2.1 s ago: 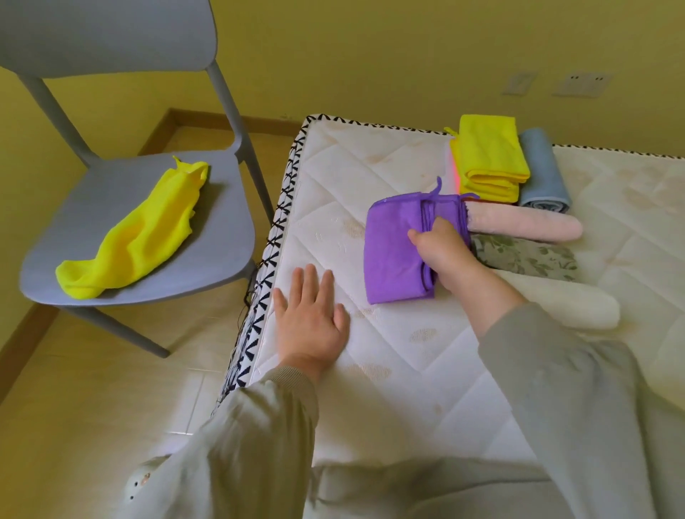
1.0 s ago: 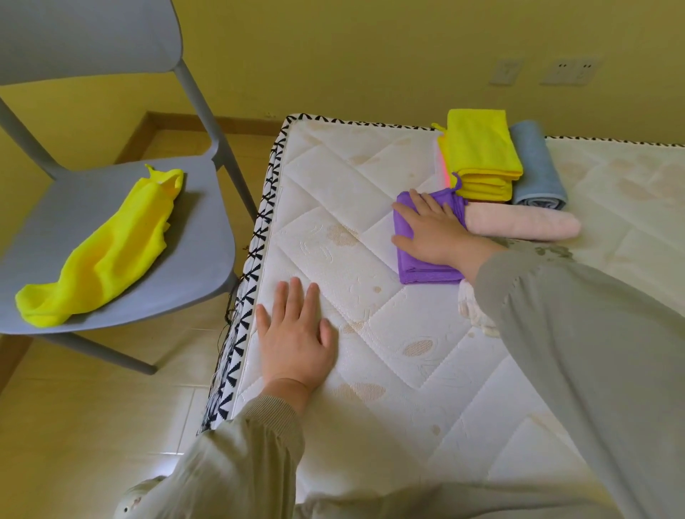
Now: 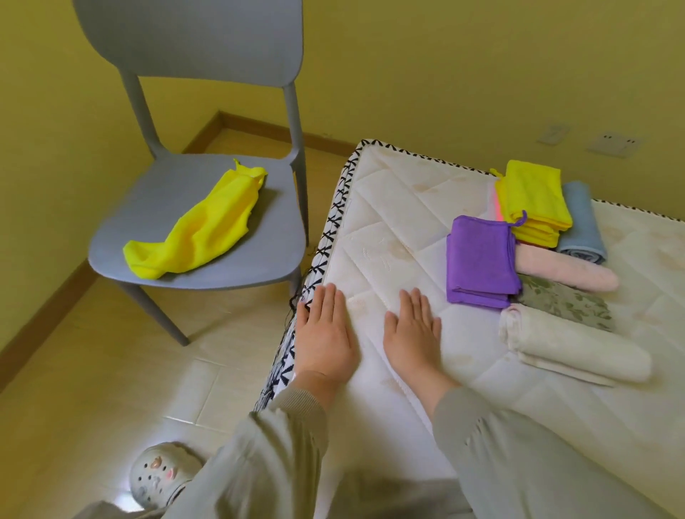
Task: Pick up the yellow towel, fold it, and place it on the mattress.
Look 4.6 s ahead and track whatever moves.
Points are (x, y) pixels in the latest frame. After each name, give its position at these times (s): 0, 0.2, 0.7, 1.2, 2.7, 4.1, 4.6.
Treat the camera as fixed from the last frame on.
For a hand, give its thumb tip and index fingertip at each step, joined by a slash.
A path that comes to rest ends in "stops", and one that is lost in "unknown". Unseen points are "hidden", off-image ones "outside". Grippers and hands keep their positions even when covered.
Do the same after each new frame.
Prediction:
yellow towel: (207, 227) (207, 227) (207, 227) (248, 229) (521, 248) (323, 217) outside
left hand: (348, 319)/(337, 286) (317, 324)/(314, 291) (219, 263)/(224, 248) (243, 258)/(270, 242) unknown
right hand: (395, 312)/(406, 289) (360, 299)/(378, 279) (308, 271)/(341, 257) (327, 271)/(343, 249) unknown

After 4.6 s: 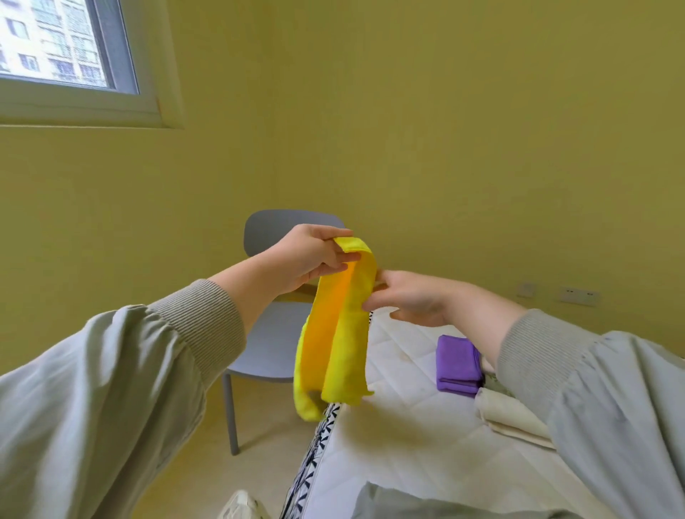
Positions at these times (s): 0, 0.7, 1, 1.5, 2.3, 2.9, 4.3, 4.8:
yellow towel: (337, 326) (356, 333) (363, 318) (375, 304) (329, 315) (343, 376) (336, 389) (387, 370)
left hand: (334, 268)/(355, 238) (321, 225)/(325, 244) (352, 287)/(347, 284) (364, 350)/(367, 349) (308, 279)/(312, 270) (323, 281)/(326, 296) (365, 280)/(364, 282) (348, 304)/(365, 289)
right hand: (362, 309)/(348, 296) (390, 240)/(405, 258) (395, 214)/(385, 230) (412, 216)/(406, 219) (353, 360)/(373, 277) (369, 303)/(371, 303) (365, 305)/(369, 306) (376, 284)/(375, 287)

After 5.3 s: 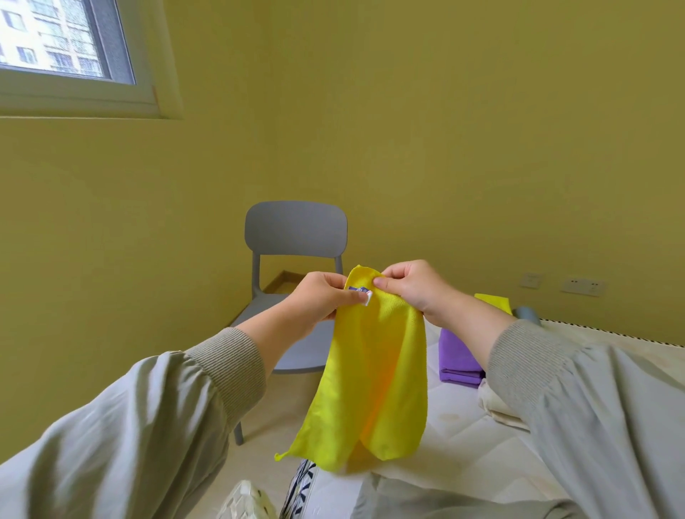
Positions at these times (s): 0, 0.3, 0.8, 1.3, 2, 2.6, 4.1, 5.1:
yellow towel: (369, 369) (376, 364) (350, 344) (382, 329) (403, 394) (396, 388) (389, 401) (389, 410)
left hand: (371, 294)/(366, 295) (361, 287)/(360, 296) (318, 257)/(313, 277) (322, 246)/(322, 259) (338, 295)/(336, 304) (342, 306)/(350, 306) (322, 414)/(317, 406) (371, 394)/(370, 372)
right hand: (371, 282)/(373, 288) (370, 283)/(376, 289) (421, 311)/(433, 304) (466, 280)/(475, 279) (459, 297)/(479, 305) (445, 313)/(441, 323) (461, 439)/(462, 439) (423, 403)/(428, 380)

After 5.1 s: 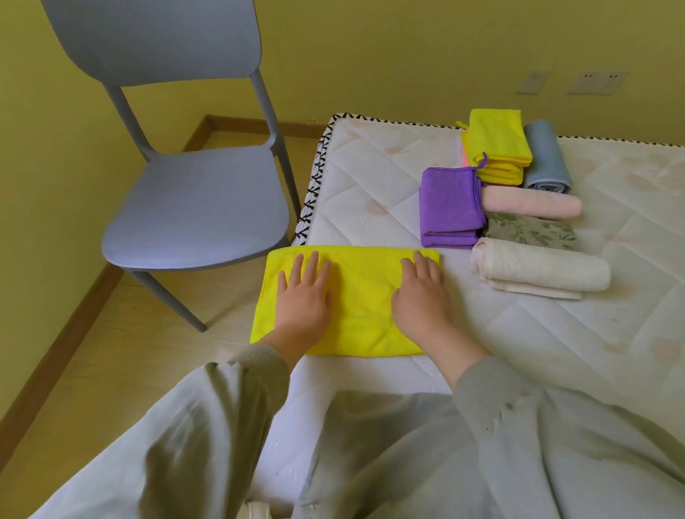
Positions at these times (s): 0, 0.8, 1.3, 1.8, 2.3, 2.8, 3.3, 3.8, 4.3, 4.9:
yellow towel: (355, 302) (362, 307) (359, 307) (358, 303) (341, 298) (302, 264) (108, 233) (128, 251) (195, 267) (194, 270)
left hand: (329, 286)/(327, 256) (342, 291)/(339, 261) (363, 313)/(359, 278) (363, 316)/(356, 281) (335, 226)/(325, 194) (206, 59)/(191, 83) outside outside outside outside
right hand: (400, 288)/(406, 256) (418, 283)/(428, 257) (417, 282)/(427, 256) (428, 263)/(426, 271) (371, 223)/(371, 221) (239, 102)/(261, 104) (274, 77)/(270, 78) (289, 81)/(234, 53) (315, 59)/(301, 51) (325, 81)/(317, 71)

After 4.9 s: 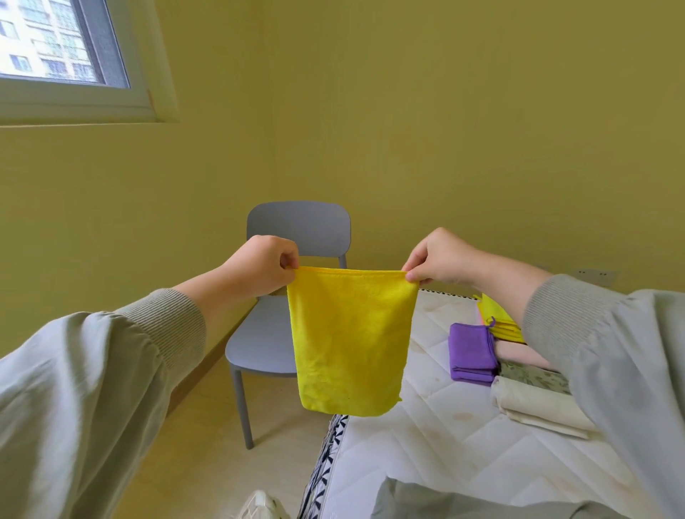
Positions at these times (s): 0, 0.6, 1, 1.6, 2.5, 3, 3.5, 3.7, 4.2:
yellow towel: (350, 340) (353, 340) (364, 335) (384, 346) (398, 383) (397, 401) (398, 407) stops
left hand: (284, 269)/(295, 271) (286, 272)/(299, 273) (309, 276)/(309, 271) (332, 283)/(333, 290) (353, 325)/(360, 327) (355, 407)/(364, 404) (357, 429)/(370, 426) (358, 425)/(363, 425) (391, 400)/(389, 381)
right hand: (407, 280)/(404, 276) (411, 274)/(409, 273) (421, 264)/(412, 259) (438, 283)/(437, 287) (430, 326)/(430, 340) (439, 412)/(439, 407) (448, 433)/(443, 437) (447, 435)/(444, 436) (402, 401)/(401, 383)

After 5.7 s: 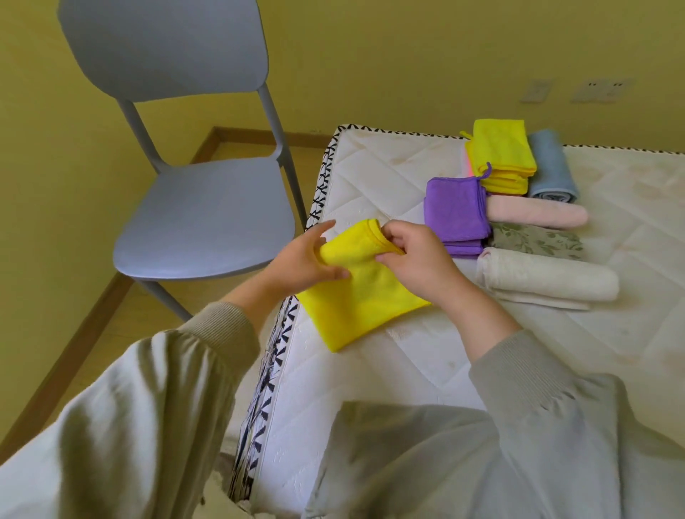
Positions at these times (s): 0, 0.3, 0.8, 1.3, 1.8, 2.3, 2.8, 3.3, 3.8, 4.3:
yellow towel: (358, 287) (350, 285) (354, 275) (356, 321) (358, 321) (357, 312) (357, 306) (360, 319) (359, 322) (358, 326)
left hand: (351, 273)/(337, 225) (356, 271)/(360, 258) (348, 243)/(350, 240) (311, 309)/(304, 299) (321, 286)/(310, 296) (314, 298)/(313, 300) (319, 300)/(317, 283) (312, 294)/(314, 299) (333, 307)/(307, 289) (318, 337)/(314, 290)
right hand: (376, 259)/(374, 251) (386, 246)/(390, 229) (415, 242)/(381, 256) (406, 300)/(411, 313) (386, 294)/(398, 302) (388, 295)/(393, 290) (391, 298)/(393, 290) (402, 276)/(391, 295) (377, 310)/(390, 311) (394, 318)/(404, 317)

